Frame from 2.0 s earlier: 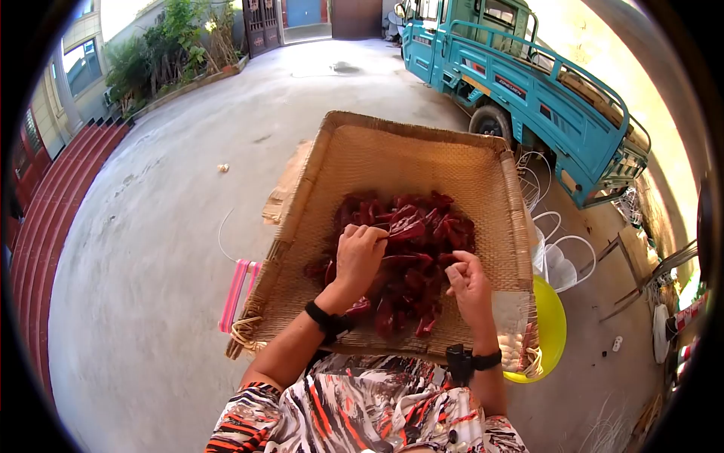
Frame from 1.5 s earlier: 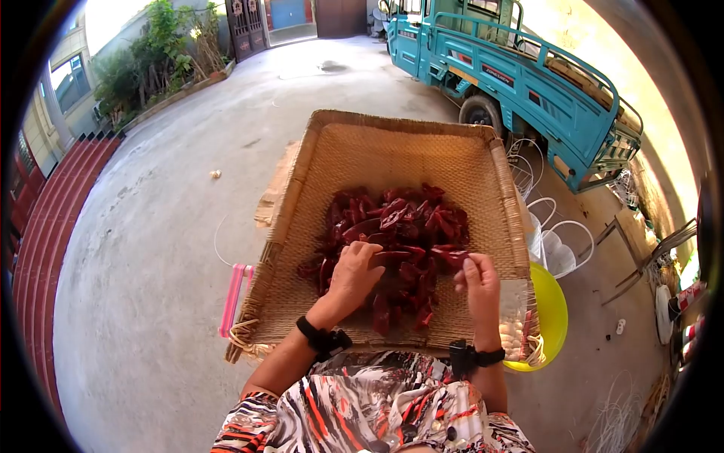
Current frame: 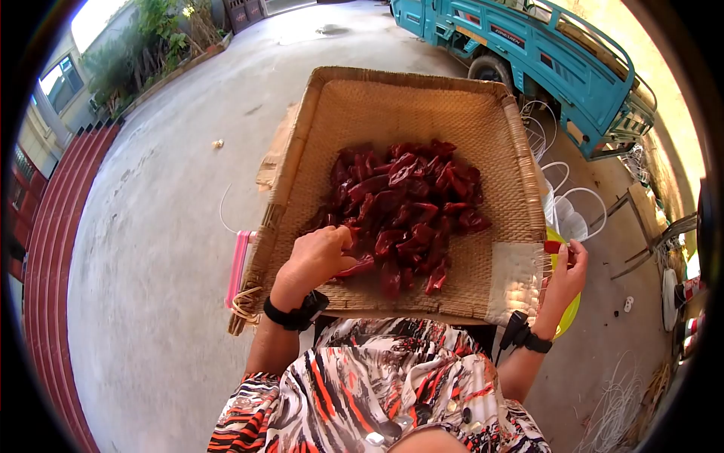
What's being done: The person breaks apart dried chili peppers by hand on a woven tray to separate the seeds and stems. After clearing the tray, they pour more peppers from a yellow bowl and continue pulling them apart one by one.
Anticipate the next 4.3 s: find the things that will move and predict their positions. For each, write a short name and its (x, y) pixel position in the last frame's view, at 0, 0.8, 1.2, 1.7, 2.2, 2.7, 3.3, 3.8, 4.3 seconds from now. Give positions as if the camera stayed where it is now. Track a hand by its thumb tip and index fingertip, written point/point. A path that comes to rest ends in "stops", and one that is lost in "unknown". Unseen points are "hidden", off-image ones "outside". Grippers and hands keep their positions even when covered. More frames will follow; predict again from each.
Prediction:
dried red chili pepper: (358, 266) (380, 236) (423, 260) (558, 239) hidden hidden hidden hidden hidden
dried red chili pepper: hidden hidden hidden hidden (386, 240) (451, 240) hidden hidden hidden
dried red chili pepper: hidden hidden hidden hidden (390, 282) (399, 271) (414, 271) (457, 243) hidden
left hand: (351, 261)/(345, 245) (386, 244)/(386, 229) (424, 246)/(413, 243) (379, 270)/(381, 246) (382, 251)/(388, 232) (396, 276)/(402, 248) (411, 282)/(407, 266) (415, 248)/(410, 229) (420, 242)/(420, 222)
right hand: (564, 244)/(570, 242) (544, 247)/(553, 236) (434, 265)/(427, 254) (562, 249)/(551, 239) (459, 250)/(453, 240) (466, 238)/(460, 227) (470, 260)/(467, 243) (474, 248)/(467, 248) (515, 245)/(507, 239)

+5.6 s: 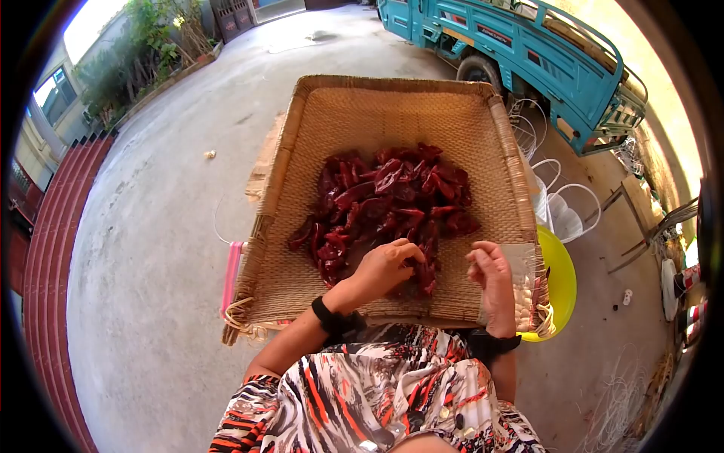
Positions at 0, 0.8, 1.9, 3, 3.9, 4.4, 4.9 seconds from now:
dried red chili pepper: (387, 285) (387, 285) (551, 236) hidden hidden hidden hidden
dried red chili pepper: hidden hidden (392, 282) (542, 249) hidden hidden hidden
dried red chili pepper: hidden hidden hidden hidden (450, 265) (548, 266) hidden
left hand: (409, 273)/(420, 261) (403, 220)/(406, 205) (383, 289)/(387, 268) (387, 271)/(388, 259) (402, 270)/(405, 253) (381, 270)/(389, 252) (399, 246)/(403, 230)
right hand: (480, 251)/(476, 244) (558, 257)/(547, 249) (559, 257)/(552, 253) (549, 247)/(559, 244) (457, 277)/(462, 266) (546, 270)/(550, 271) (550, 255)/(553, 249)

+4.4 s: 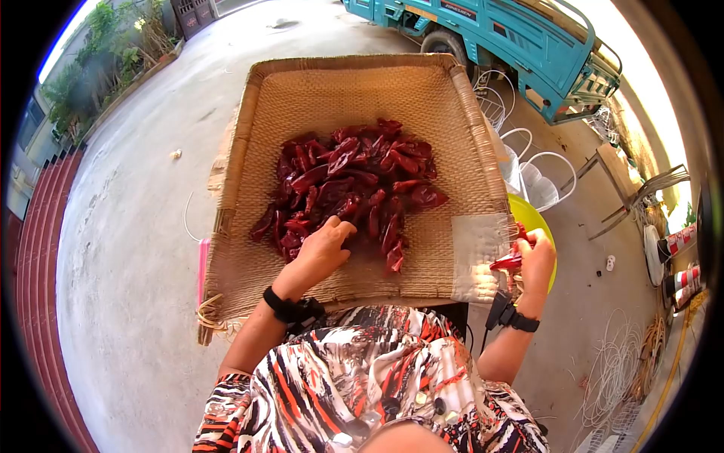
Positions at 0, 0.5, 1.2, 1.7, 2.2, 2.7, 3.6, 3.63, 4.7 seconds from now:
dried red chili pepper: hidden (357, 215) (522, 199) hidden hidden hidden hidden hidden hidden
left hand: (345, 253)/(352, 233) (358, 225)/(361, 209) (346, 224)/(342, 199) (350, 222)/(339, 201) (401, 243)/(398, 239) (336, 212)/(332, 193) (403, 239)/(403, 232) (400, 237)/(401, 231) (372, 212)/(382, 208)
right hand: (521, 240)/(526, 241) (524, 224)/(527, 218) (513, 217)/(502, 212) (461, 226)/(452, 222) (403, 259)/(395, 252) (532, 225)/(522, 217) (418, 243)/(416, 242) (427, 239)/(425, 238) (423, 207)/(430, 191)

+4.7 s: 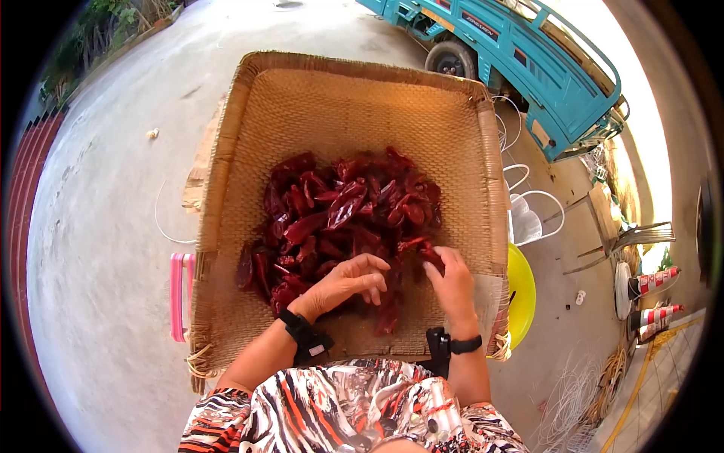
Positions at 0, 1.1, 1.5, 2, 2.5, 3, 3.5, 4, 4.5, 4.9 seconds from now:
dried red chili pepper: hidden (416, 266) (392, 282) (521, 272) hidden hidden hidden hidden hidden hidden
dried red chili pepper: hidden hidden hidden hidden (400, 218) (405, 259) (386, 272) (533, 258) hidden hidden
dried red chili pepper: hidden hidden hidden hidden hidden hidden hidden hidden (396, 219) (382, 244)
left hand: (380, 276)/(387, 266) (381, 278)/(388, 268) (379, 272)/(384, 275) (380, 271)/(386, 271) (379, 271)/(386, 270) (381, 271)/(383, 266) (377, 273)/(377, 281) (378, 269)/(384, 271) stops
right hand: (427, 265)/(437, 249) (424, 274)/(422, 257) (388, 287)/(390, 276) (518, 274)/(526, 263) (411, 224)/(411, 205) (409, 253)/(415, 239) (393, 268)/(392, 260) (537, 268)/(546, 262) (390, 223)/(398, 211) (394, 255)/(397, 249)

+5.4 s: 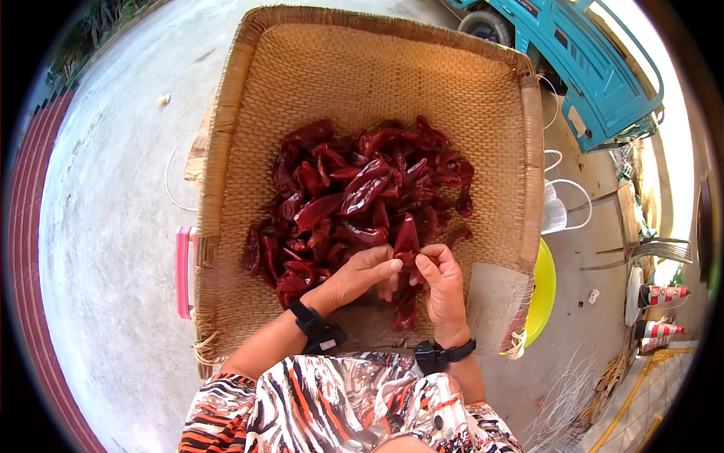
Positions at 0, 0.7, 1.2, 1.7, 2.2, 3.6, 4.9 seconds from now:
dried red chili pepper: (406, 243) (410, 259) (544, 263) hidden hidden hidden hidden
dried red chili pepper: hidden hidden hidden (403, 244) (405, 267) hidden hidden
left hand: (398, 263)/(401, 270) (396, 283)/(391, 284) (402, 276)/(405, 276) (403, 292)/(396, 295) (382, 246)/(390, 276) (396, 293)/(407, 269) (386, 267)/(390, 246)
right hand: (420, 258)/(421, 255) (419, 262)/(422, 258) (548, 265)/(561, 258) (400, 255)/(403, 232) (405, 276)/(414, 261) (420, 282)/(423, 268) (412, 257)/(417, 248)

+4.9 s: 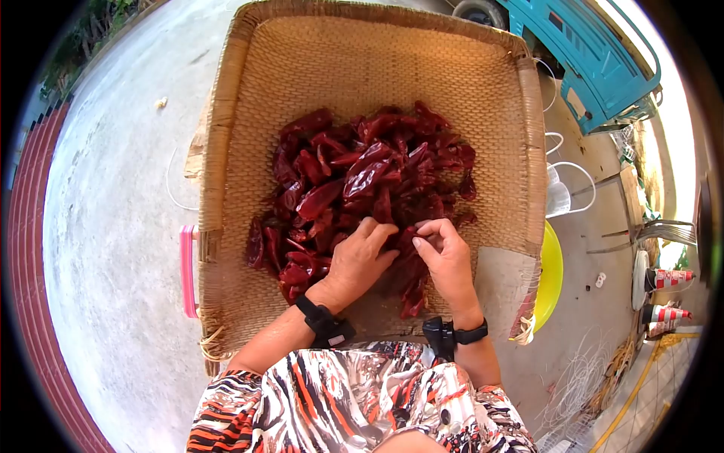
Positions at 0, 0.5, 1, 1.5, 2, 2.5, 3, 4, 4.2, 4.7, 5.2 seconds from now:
dried red chili pepper: (407, 240) (510, 240) hidden hidden hidden hidden hidden hidden hidden hidden hidden
dried red chili pepper: hidden hidden hidden (443, 213) (559, 241) hidden hidden hidden hidden hidden hidden
dried red chili pepper: hidden hidden hidden hidden hidden (408, 245) (528, 230) hidden hidden hidden hidden
dried red chili pepper: hidden hidden hidden hidden hidden hidden hidden (415, 245) (424, 254) (555, 258) hidden
left hand: (391, 253)/(394, 231) (397, 253)/(393, 235) (392, 253)/(395, 242) (388, 244)/(387, 239) (385, 238)/(385, 233) (389, 243)/(389, 238) (380, 239)/(386, 225) (395, 248)/(396, 236) (401, 255)/(405, 248) (396, 254)/(402, 242) (398, 262)/(404, 242)
right hand: (416, 241)/(422, 232) (534, 242)/(541, 231) (527, 253)/(549, 240) (440, 229)/(452, 213) (556, 257)/(563, 249) (423, 253)/(424, 239) (531, 246)/(534, 241) (423, 252)/(422, 241) (432, 256)/(431, 246) (565, 267)/(576, 262) (424, 242)/(435, 234)

